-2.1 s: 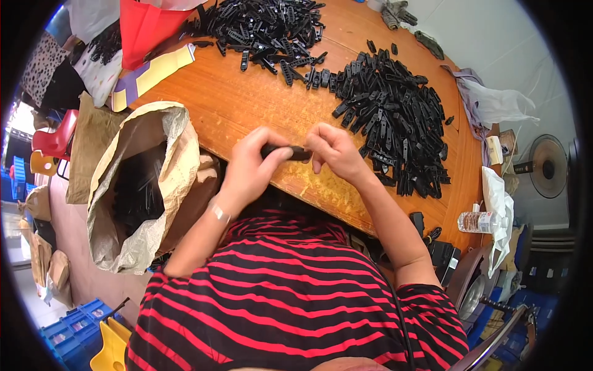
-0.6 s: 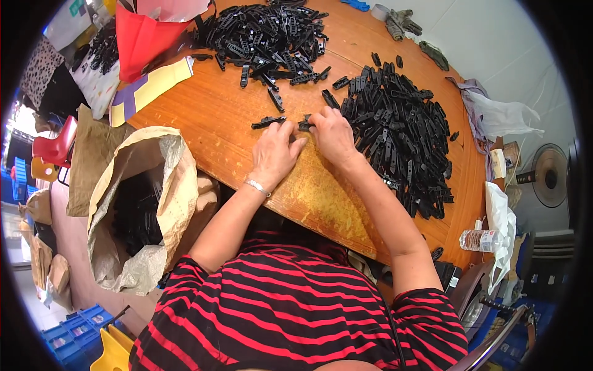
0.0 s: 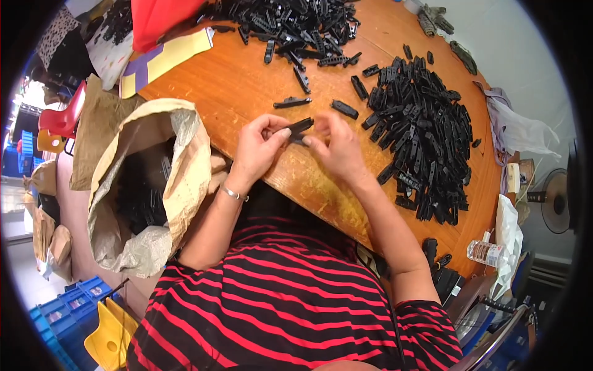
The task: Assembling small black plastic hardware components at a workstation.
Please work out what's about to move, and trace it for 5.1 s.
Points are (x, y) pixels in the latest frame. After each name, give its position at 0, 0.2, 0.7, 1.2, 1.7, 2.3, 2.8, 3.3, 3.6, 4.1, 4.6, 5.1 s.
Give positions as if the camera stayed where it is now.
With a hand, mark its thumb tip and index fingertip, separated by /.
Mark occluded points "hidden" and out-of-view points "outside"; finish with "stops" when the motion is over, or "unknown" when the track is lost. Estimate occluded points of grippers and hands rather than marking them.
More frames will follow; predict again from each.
black plastic clip half: (298, 139) (307, 145) (309, 145) (308, 145) (234, 178) hidden hidden hidden hidden hidden hidden hidden
black clip half with spring: (296, 127) (307, 138) (309, 139) (308, 140) (234, 170) hidden hidden hidden hidden hidden hidden hidden
black clip half with spring: (293, 103) (293, 103) (293, 103) (293, 103) (293, 103) (294, 105) (291, 113) (312, 140) (309, 142) (308, 144) (235, 151) hidden
black plastic clip half: (345, 109) (345, 109) (345, 109) (345, 109) (345, 109) (325, 131) (308, 149) (308, 149) (309, 150) (309, 149) (238, 162) hidden
left hand: (287, 133)/(287, 127) (298, 133)/(299, 130) (301, 132)/(295, 131) (301, 136)/(291, 130) (213, 179)/(207, 173) (292, 111)/(293, 97) (291, 105)/(284, 97) (303, 129)/(298, 130) (302, 133)/(293, 134) (302, 139)/(291, 137) (212, 166)/(201, 167) (293, 157)/(298, 149)
right hand: (310, 138)/(316, 125) (316, 137)/(318, 133) (318, 135)/(325, 139) (316, 141)/(327, 143) (334, 131)/(338, 130) (328, 123)/(330, 122) (313, 128)/(318, 128) (323, 134)/(327, 141) (317, 137)/(325, 144) (316, 143)/(332, 142) (358, 140)/(362, 136) (349, 131)/(354, 123)

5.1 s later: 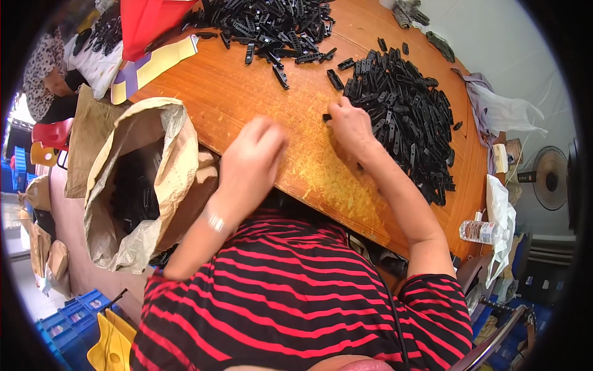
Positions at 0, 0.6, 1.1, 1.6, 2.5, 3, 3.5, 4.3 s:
black clip half with spring: (281, 77) (273, 82) (297, 115) (299, 120) (297, 125) hidden hidden hidden
black plastic clip half: (330, 117) (297, 124) (299, 126) (298, 126) (297, 130) hidden hidden hidden
black plastic clip half: hidden (347, 105) (347, 105) (347, 105) (347, 105) (341, 105) (312, 112) (286, 128)
black clip half with spring: hidden (275, 60) (275, 60) (275, 60) (275, 60) (275, 60) (276, 58) (295, 95)
left hand: (276, 142)/(279, 134) (280, 85)/(275, 84) (290, 103)/(289, 105) (293, 108)/(286, 111) (288, 118)/(279, 116) (137, 165)/(130, 164) (276, 60)/(272, 45) (279, 91)/(284, 85)
right hand: (331, 120)/(335, 113) (301, 107)/(309, 102) (309, 118)/(309, 124) (308, 118)/(313, 123) (306, 125)/(319, 129) (347, 106)/(345, 99) (309, 112)/(310, 101) (314, 89)/(317, 73)

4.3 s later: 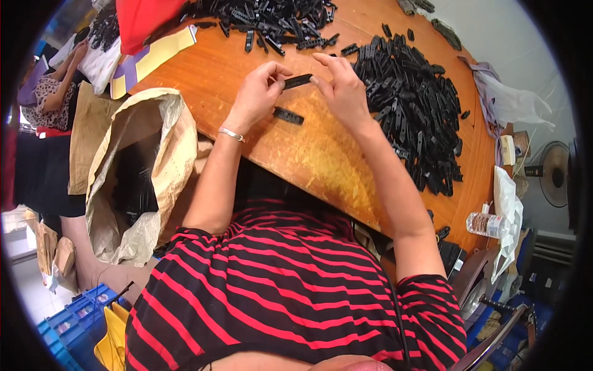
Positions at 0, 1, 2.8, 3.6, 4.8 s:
black clip half with spring: (296, 82) (292, 115) hidden hidden hidden
black plastic clip half: hidden (367, 108) (315, 113) (285, 126) (290, 129)
black clip half with spring: (274, 45) (274, 45) (275, 54) (284, 78) (290, 124)
left hand: (280, 78)/(285, 72) (286, 109)/(277, 108) (277, 48)/(267, 33) (275, 81)/(270, 76) (285, 118)/(276, 119)
right hand: (316, 75)/(318, 59) (299, 114)/(309, 118) (311, 121)/(315, 111) (285, 128)/(291, 114) (300, 121)/(309, 123)

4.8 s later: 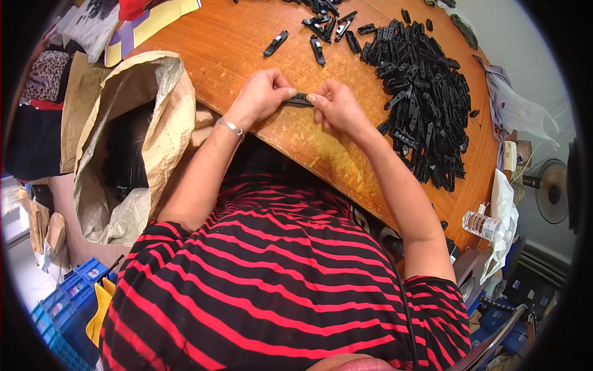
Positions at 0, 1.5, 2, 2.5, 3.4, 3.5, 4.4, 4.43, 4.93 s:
black clip half with spring: (318, 51) (318, 51) (311, 61) (312, 89) (318, 88) (316, 89) hidden hidden hidden
black plastic clip half: (353, 42) (344, 57) (310, 94) (311, 98) (316, 92) (315, 93) hidden hidden hidden
black clip half with spring: (275, 44) (275, 44) (275, 44) (275, 44) (275, 44) (275, 44) (275, 44) (275, 44) (290, 50)
black plastic clip half: hidden hidden hidden hidden hidden hidden (355, 47) (352, 47) (308, 86)
left hand: (293, 91)/(282, 90) (305, 71)/(315, 61) (299, 63)/(301, 54) (307, 72)/(304, 74) (310, 77)/(299, 75) (309, 77)/(298, 75) (282, 129)/(280, 120) (286, 112)/(284, 101) (286, 54)/(282, 44)
right hand: (308, 95)/(317, 98) (347, 64)/(352, 59) (315, 97)/(321, 90) (324, 96)/(329, 95) (324, 93)/(334, 97) (322, 92)/(335, 96) (356, 52)/(365, 43) (353, 52)/(360, 43) (311, 78)/(317, 64)

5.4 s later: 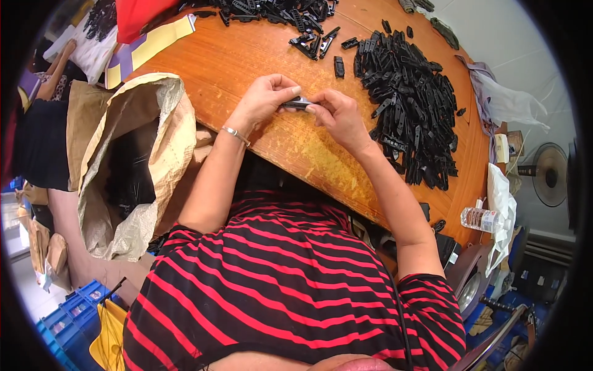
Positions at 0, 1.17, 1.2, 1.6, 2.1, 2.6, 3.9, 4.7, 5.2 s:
black clip half with spring: (296, 101) (300, 105) (301, 107) (268, 139) hidden hidden hidden hidden hidden
black plastic clip half: (296, 107) (299, 109) (300, 111) (269, 146) hidden hidden hidden hidden hidden
black plastic clip half: (339, 67) (339, 67) (339, 67) (339, 67) (337, 59) (305, 96) (301, 106) (295, 122) (112, 153)
black clip half with spring: hidden hidden hidden (305, 49) (305, 49) (304, 44) (301, 101) (297, 119) (112, 148)
left hand: (299, 88)/(297, 90) (291, 95)/(282, 93) (291, 98)/(282, 94) (252, 132)/(251, 127) (287, 124)/(292, 113) (297, 55)/(301, 46) (292, 92)/(288, 92) (300, 120)/(297, 118) (114, 144)/(111, 128)
right hand: (309, 104)/(311, 102) (307, 103)/(319, 109) (308, 107)/(319, 112) (311, 120)/(314, 124) (329, 63)/(338, 56) (315, 101)/(319, 97) (307, 99)/(317, 105) (308, 122)/(317, 125) (378, 164)/(391, 145)

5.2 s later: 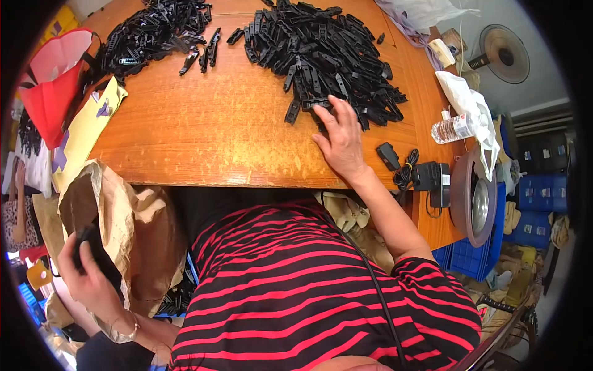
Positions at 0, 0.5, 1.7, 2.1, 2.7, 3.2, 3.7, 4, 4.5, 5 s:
pile of black plastic clip halves: (324, 60) (314, 48) (301, 32) stops
black clip half with spring: hidden hidden (200, 75) (197, 84) (200, 92) (216, 108) (220, 109) (219, 111) (192, 135) hidden
black plastic clip half: hidden hidden (256, 56) (231, 103) (217, 116) (217, 116) (220, 115) (220, 116) (194, 140) hidden
black clip half with spring: hidden hidden (192, 72) (180, 81) (169, 92) stops
left hand: (80, 245)/(72, 234) (200, 201)/(195, 193) (194, 88)/(195, 75) (192, 91)/(188, 87) (200, 102)/(197, 103) (201, 99)/(200, 103) (210, 103)/(203, 108) (211, 106)/(203, 111) (177, 134)/(167, 137) (176, 187)/(168, 182)
right hand: (317, 133)/(317, 109) (287, 90)/(283, 71) (261, 66)/(255, 60) (236, 96)/(233, 92) (220, 101)/(217, 93) (227, 99)/(226, 105) (224, 102)/(233, 104) (222, 104)/(233, 105) (221, 114)/(230, 115) (233, 85)/(232, 76)

